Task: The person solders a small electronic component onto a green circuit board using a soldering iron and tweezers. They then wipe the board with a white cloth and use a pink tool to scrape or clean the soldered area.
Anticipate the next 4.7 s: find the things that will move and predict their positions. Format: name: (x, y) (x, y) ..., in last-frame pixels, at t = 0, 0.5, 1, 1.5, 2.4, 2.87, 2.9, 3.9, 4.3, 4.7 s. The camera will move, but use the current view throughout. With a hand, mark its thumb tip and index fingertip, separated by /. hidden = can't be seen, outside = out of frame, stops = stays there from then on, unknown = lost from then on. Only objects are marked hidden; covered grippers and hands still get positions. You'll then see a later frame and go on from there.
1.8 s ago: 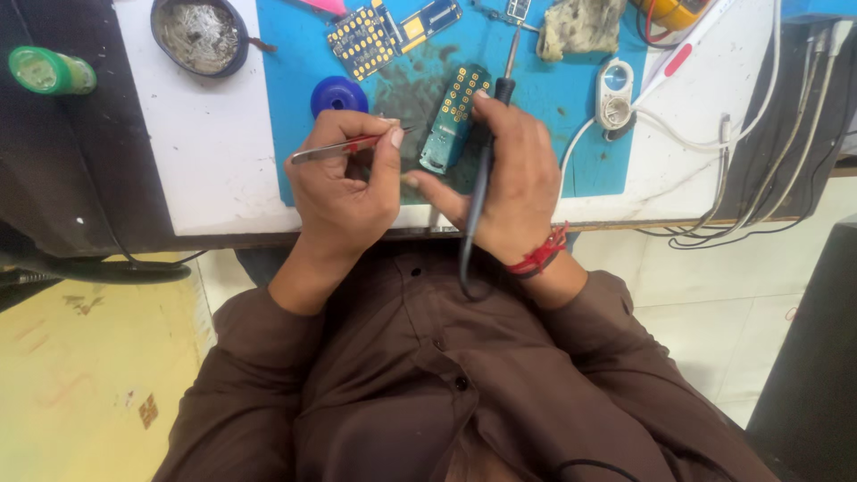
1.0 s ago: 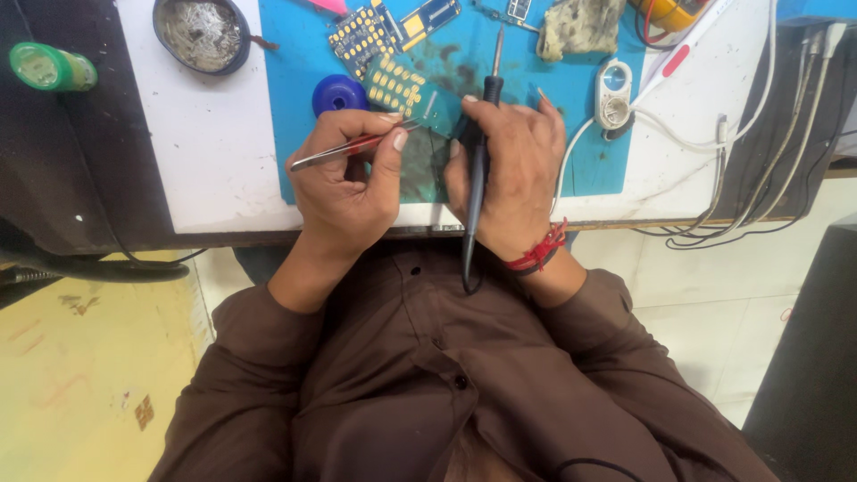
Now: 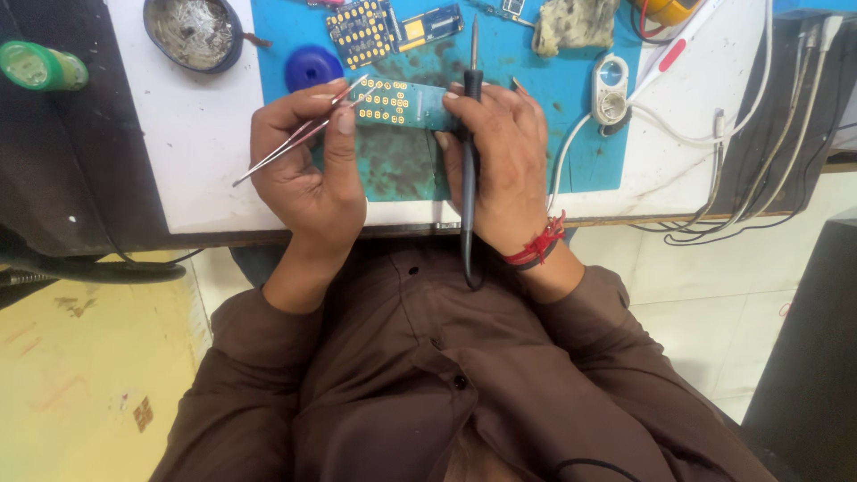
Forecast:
green circuit board: (404, 104) (389, 110) (380, 105) stops
red-handled tweezers: (297, 138) (358, 149) (356, 139) stops
soldering iron: (471, 141) (471, 149) (495, 160) (490, 196) (491, 201) stops
blue solder wire spool: (313, 71) (288, 50) stops
left hand: (346, 116)/(322, 102) (404, 131)/(391, 127) (400, 126)/(391, 125) stops
right hand: (450, 137)/(453, 101) (450, 139)/(449, 103) (476, 145)/(478, 97) (459, 177)/(471, 166) stops

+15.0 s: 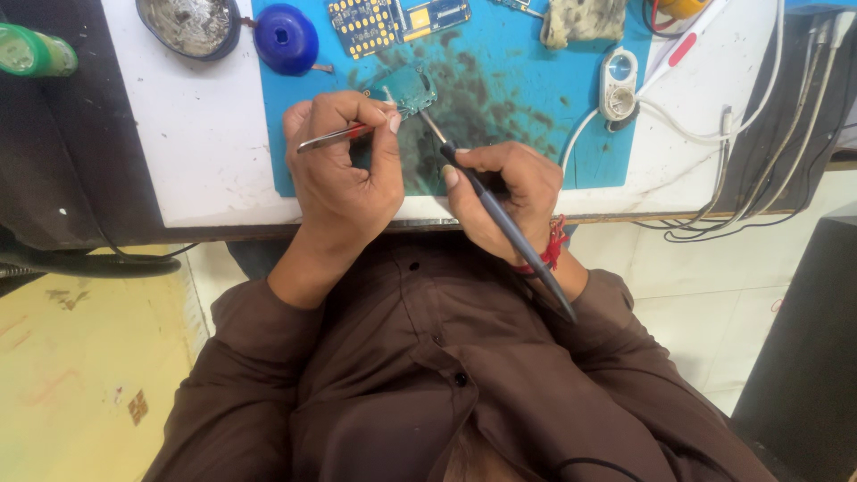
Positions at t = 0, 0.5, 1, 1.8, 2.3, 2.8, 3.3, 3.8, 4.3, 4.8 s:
green circuit board: (395, 91) (390, 94) (395, 111) (395, 111) (395, 111) (395, 111) (395, 111) (400, 92) stops
red-handled tweezers: (348, 133) (344, 138) (175, 97) (260, 65) (346, 134) (355, 133) (339, 134) (350, 166) stops
blue solder wire spool: (285, 39) (285, 39) (285, 39) (284, 38) (365, 94) stops
left hand: (393, 117)/(381, 121) (391, 124)/(372, 117) (229, 65)/(208, 61) (292, 68)/(244, 88) (377, 119)/(335, 141) (377, 119)/(336, 135) (384, 137)/(324, 145) (374, 145)/(328, 166) stops
right hand: (452, 167)/(467, 157) (455, 167)/(470, 152) (454, 169)/(470, 155) (453, 170)/(469, 156) (446, 171)/(463, 156) (435, 172)/(451, 156) stops

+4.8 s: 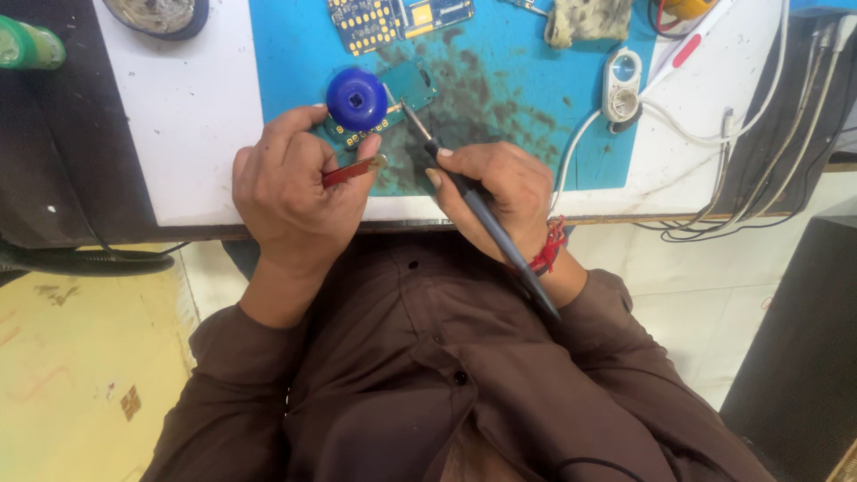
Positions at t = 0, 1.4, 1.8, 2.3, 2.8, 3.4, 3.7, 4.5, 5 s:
green circuit board: (394, 94) (394, 96) (396, 94) (406, 89) (408, 89) (406, 89) (408, 89) stops
red-handled tweezers: (352, 170) (354, 171) (354, 172) (355, 171) (354, 174) (356, 174) (356, 173) (371, 154) (383, 146)
soldering iron: (473, 197) (468, 195) (466, 197) (467, 203) (470, 209) (467, 212) (481, 211) (492, 205) (483, 203)
blue solder wire spool: (356, 99) (356, 99) (356, 99) (356, 99) (356, 99) (356, 99) (356, 99) (383, 107) (376, 100)
left hand: (378, 144)/(326, 171) (379, 147)/(328, 173) (378, 146)/(327, 176) (377, 146)/(328, 175) (378, 146)/(327, 175) (377, 146)/(328, 174) (378, 147)/(328, 176) (397, 136)/(341, 154) (399, 130)/(346, 152)
right hand: (434, 174)/(448, 155) (431, 173)/(443, 153) (434, 175)/(446, 159) (438, 176)/(446, 163) (439, 177)/(449, 165) (439, 183)/(445, 172) (451, 178)/(465, 169) (466, 175)/(483, 165) (450, 173)/(465, 161)

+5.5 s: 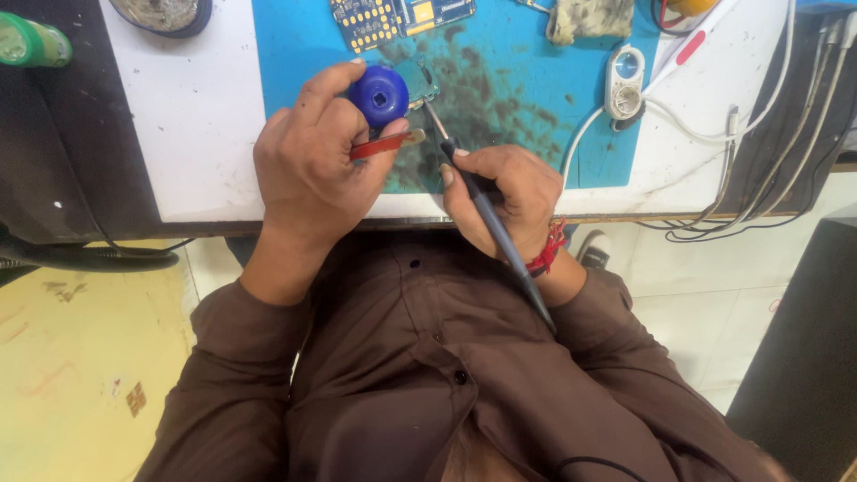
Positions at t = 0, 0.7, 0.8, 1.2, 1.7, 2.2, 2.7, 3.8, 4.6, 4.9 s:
red-handled tweezers: (386, 143) (373, 179) (374, 177) (377, 171) stops
left hand: (402, 126)/(348, 150) (373, 143)/(333, 176) stops

